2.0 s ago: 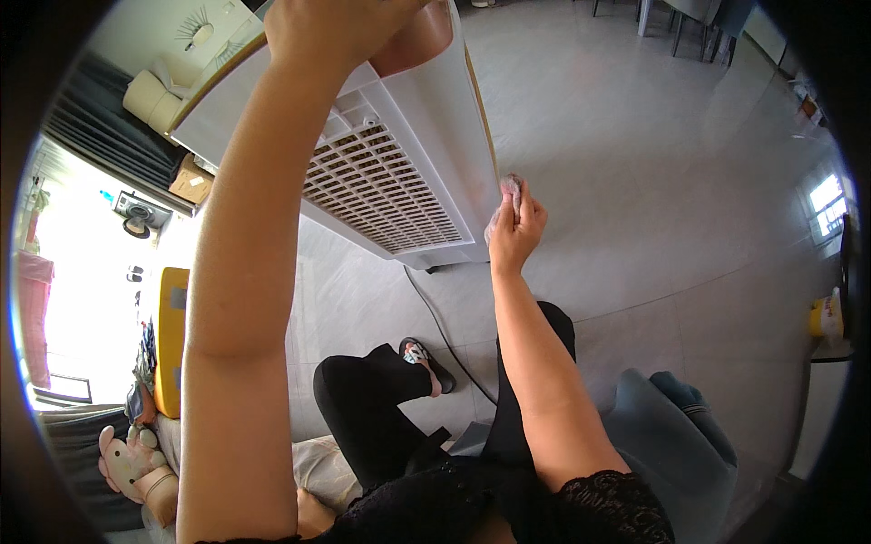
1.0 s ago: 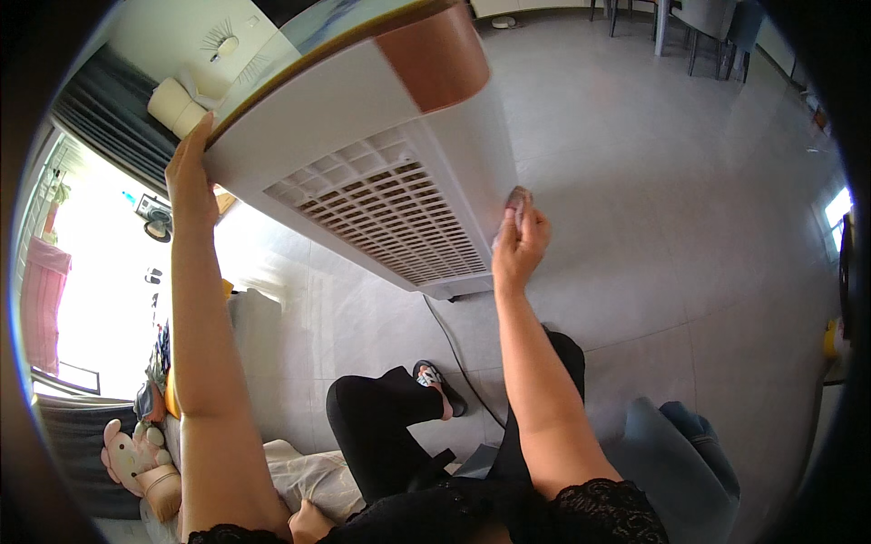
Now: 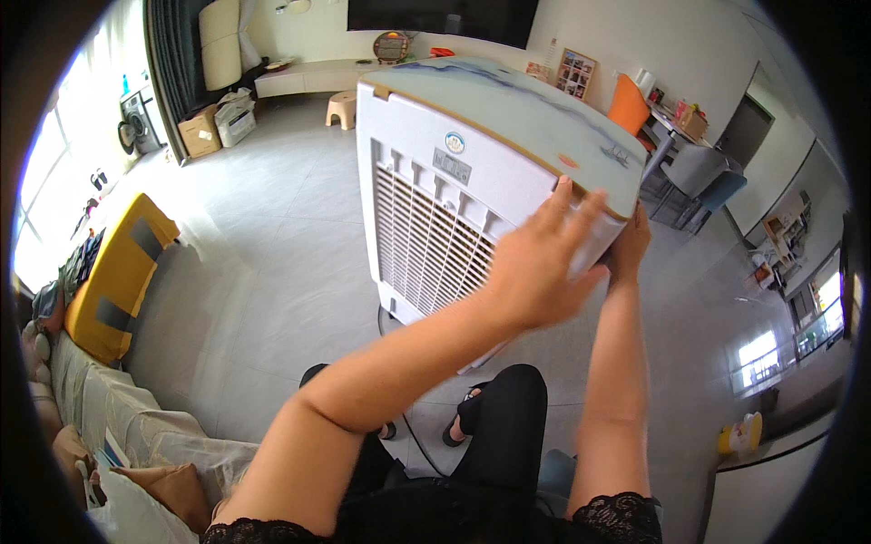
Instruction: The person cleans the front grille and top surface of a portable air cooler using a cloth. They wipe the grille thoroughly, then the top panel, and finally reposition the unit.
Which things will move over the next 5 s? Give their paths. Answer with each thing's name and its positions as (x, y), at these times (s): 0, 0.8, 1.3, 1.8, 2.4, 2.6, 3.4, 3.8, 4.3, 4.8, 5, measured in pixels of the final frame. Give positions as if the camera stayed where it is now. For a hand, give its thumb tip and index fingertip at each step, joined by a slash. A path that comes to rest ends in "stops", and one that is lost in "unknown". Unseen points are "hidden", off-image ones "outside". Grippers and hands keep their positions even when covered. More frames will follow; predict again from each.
white and copper portable air cooler: (470, 204) (549, 223) (578, 229) (528, 206) (603, 239) (585, 217) (570, 199) (556, 201) (539, 214) (543, 226) (543, 229)
pinkish-grey cleaning cloth: (611, 216) (685, 199) (590, 235) (576, 205) (690, 261) (671, 256) hidden hidden hidden (665, 249) (648, 269)
left hand: (593, 270)/(592, 189) (481, 187)/(440, 129) (500, 245)/(506, 188) (467, 92)/(465, 84) (630, 219)/(604, 174) (662, 245)/(658, 203) (525, 79)/(493, 57) (506, 97)/(468, 78) (513, 143)/(457, 99) (488, 125)/(451, 90) (485, 121)/(453, 87)
right hand: (631, 202)/(621, 192) (683, 202)/(692, 192) (533, 235)/(549, 209) (501, 203)/(515, 185) (694, 248)/(704, 233) (709, 218)/(705, 208) (694, 184)/(695, 177) (684, 169)/(669, 164) (675, 168)/(658, 169) (687, 213)/(677, 213) (670, 249)/(679, 240)

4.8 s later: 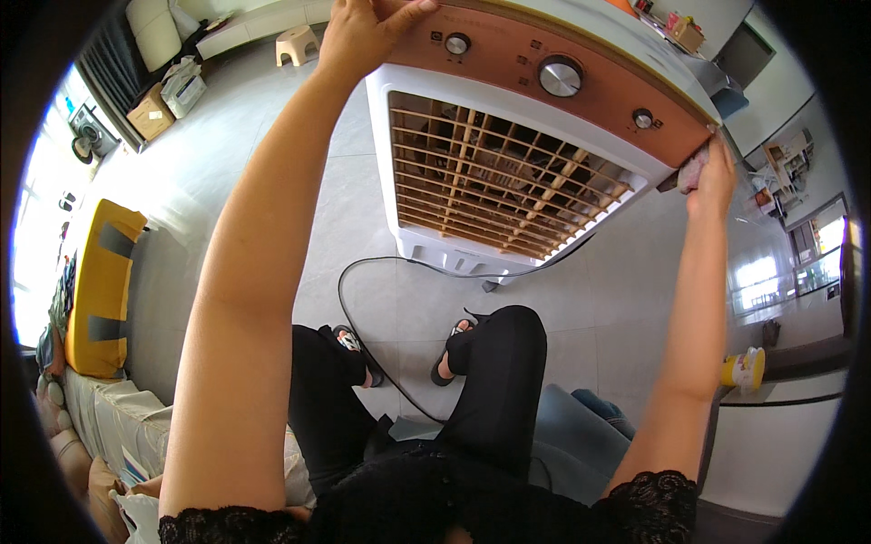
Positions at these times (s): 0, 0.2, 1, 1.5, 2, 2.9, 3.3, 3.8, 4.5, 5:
white and copper portable air cooler: (524, 136) (524, 140) (474, 133) (474, 133) (500, 114) (523, 119) (513, 117) (513, 128) (492, 133) (496, 128)
pinkish-grey cleaning cloth: (691, 171) (673, 197) (529, 207) (501, 194) (508, 200) (558, 196) (507, 144) (495, 210) (506, 158) (414, 114)
left hand: (427, 8)/outside (423, 6)/outside (414, 255)/(389, 230) (447, 147)/(451, 162) (440, 145)/(445, 154) (439, 146)/(444, 147) (431, 129)/(424, 117) (437, 117)/(427, 117) (403, 173)/(404, 146) (404, 149)/(401, 115)
right hand: (719, 129)/(705, 127) (704, 174)/(712, 162) (502, 209)/(493, 198) (503, 182)/(522, 171) (520, 188)/(533, 175) (500, 148)/(500, 143) (509, 147)/(512, 143) (537, 164)/(528, 161) (509, 163)/(507, 142) (426, 125)/(425, 118)

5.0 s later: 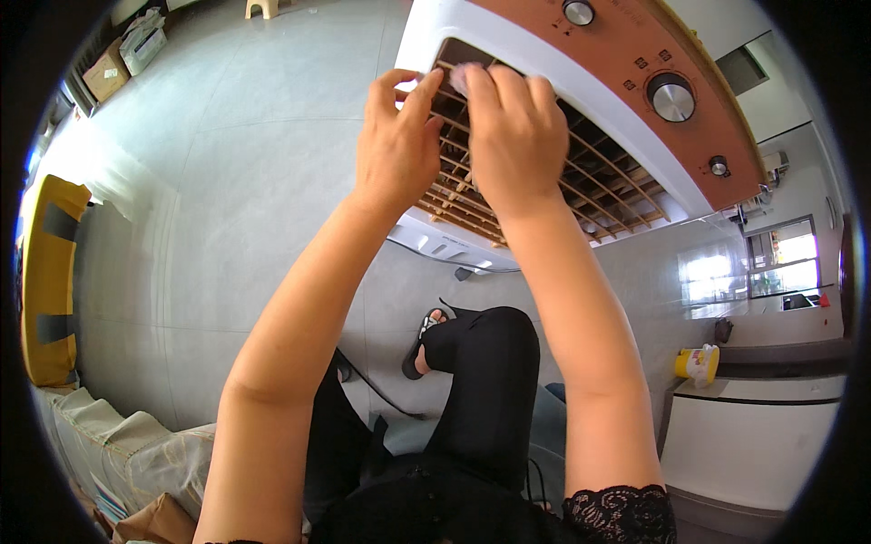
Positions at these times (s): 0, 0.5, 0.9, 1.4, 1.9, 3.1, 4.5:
white and copper portable air cooler: (572, 122) (585, 119) (573, 124) (575, 119) (581, 120) (574, 93) (566, 139)
pinkish-grey cleaning cloth: (463, 78) (534, 124) (570, 182) (560, 206) (548, 204) (481, 114) (458, 166)
left hand: (429, 121)/(438, 75) (445, 126)/(455, 78) (469, 115)/(470, 102) (467, 111)/(465, 104) (467, 114)/(467, 104) (409, 100)/(423, 89) (376, 309)/(346, 252)
right hand: (476, 96)/(478, 86) (527, 137)/(539, 126) (582, 187)/(587, 157) (584, 189)/(597, 163) (576, 188)/(587, 164) (443, 122)/(454, 93) (469, 147)/(469, 126)

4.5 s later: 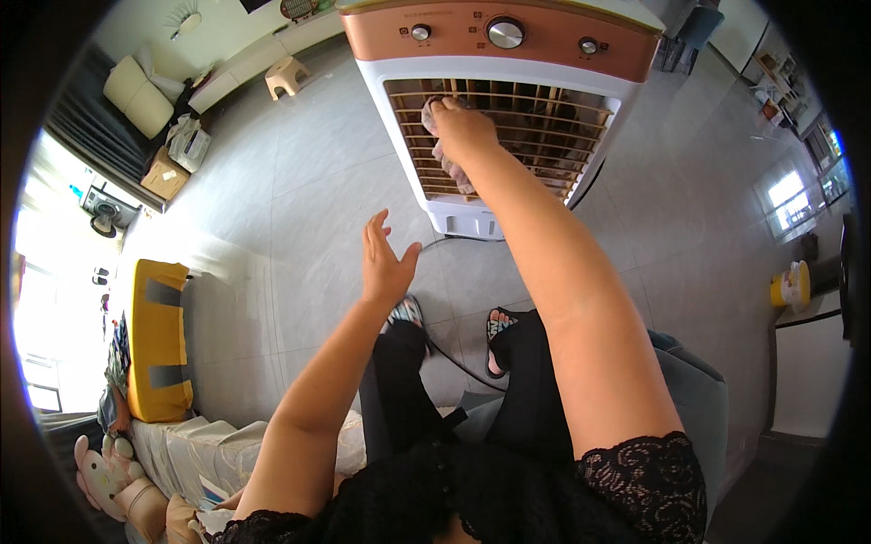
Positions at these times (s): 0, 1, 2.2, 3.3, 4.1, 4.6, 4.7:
white and copper portable air cooler: (497, 98) (497, 98) (457, 77) (462, 70) (453, 80) (451, 89) (451, 89)
pinkish-grey cleaning cloth: (442, 143) (432, 114) (368, 159) (573, 158) (538, 153) (559, 235) (556, 247)
left hand: (417, 250)/(386, 214) (409, 172)/(368, 144) (326, 132)/(304, 115) (464, 131)/(474, 113) (464, 136)/(473, 124) (530, 124)/(509, 135) (516, 121)/(516, 134)
right hand: (442, 128)/(439, 116) (438, 125)/(442, 113) (394, 166)/(391, 152) (594, 138)/(595, 120) (552, 178)/(556, 122) (579, 211)/(584, 183) (575, 227)/(580, 200)

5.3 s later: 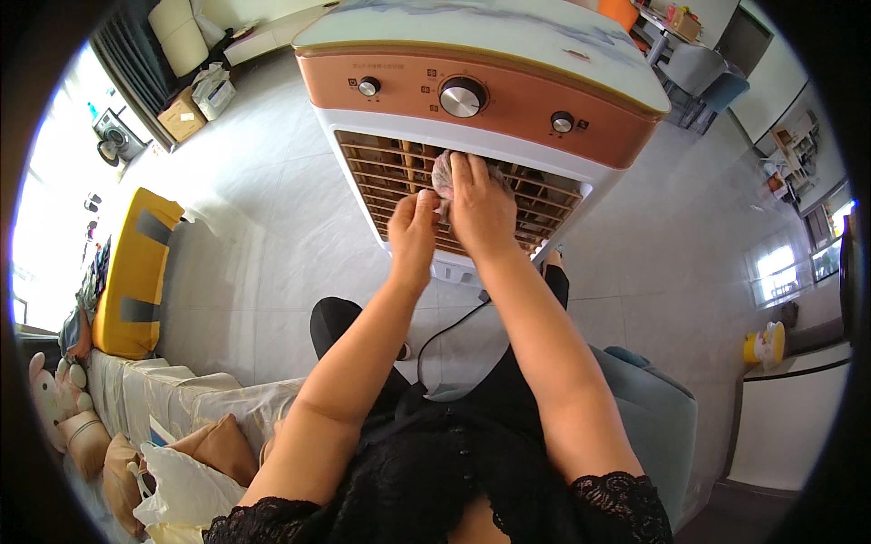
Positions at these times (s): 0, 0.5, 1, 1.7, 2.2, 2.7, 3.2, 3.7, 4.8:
pinkish-grey cleaning cloth: (446, 177) (472, 199) (474, 195) (490, 194) (414, 203) (478, 217) (414, 193) (450, 230) (486, 234)
left hand: (425, 192)/(436, 197) (357, 141)/(319, 114) (361, 141)/(323, 114) (355, 144)/(319, 115) (355, 143)/(319, 113) (354, 145)/(316, 117) (351, 147)/(316, 115) (350, 148)/(312, 121) (352, 145)/(316, 114)
right hand: (452, 188)/(458, 156) (479, 201)/(479, 180) (481, 204)/(485, 183) (443, 197)/(465, 170) (419, 207)/(415, 174) (483, 224)/(486, 211) (425, 206)/(429, 194) (465, 245)/(456, 201) (500, 228)/(513, 206)

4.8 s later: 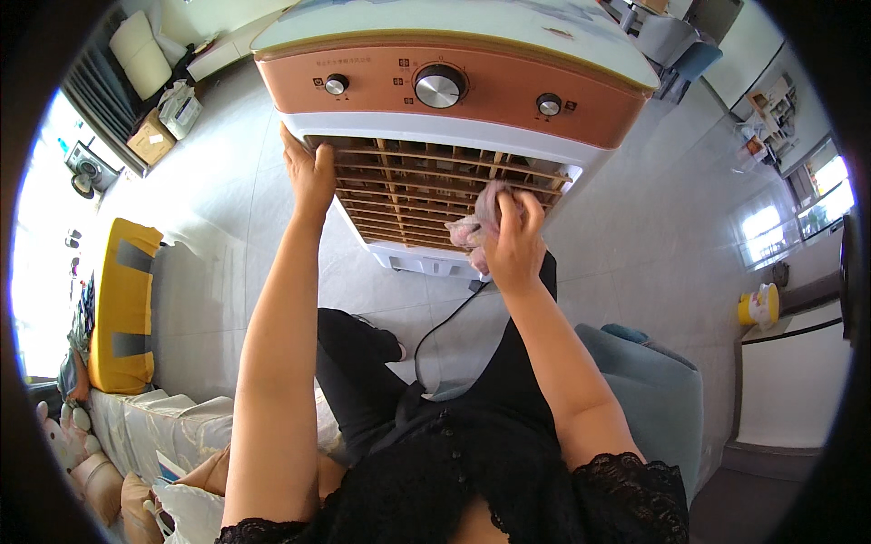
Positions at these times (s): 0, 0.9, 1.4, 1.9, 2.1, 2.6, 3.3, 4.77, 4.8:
pinkish-grey cleaning cloth: (478, 224) (514, 235) (510, 234) (494, 249) (505, 213) (526, 237) (464, 243) (452, 208) (449, 207)
right hand: (492, 217)/(504, 192) (522, 217)/(526, 199) (519, 237)/(529, 210) (503, 241)/(511, 207) (505, 227)/(512, 204) (489, 222)/(497, 198) (493, 222)/(494, 201) (448, 217)/(451, 198) (446, 216)/(448, 197)

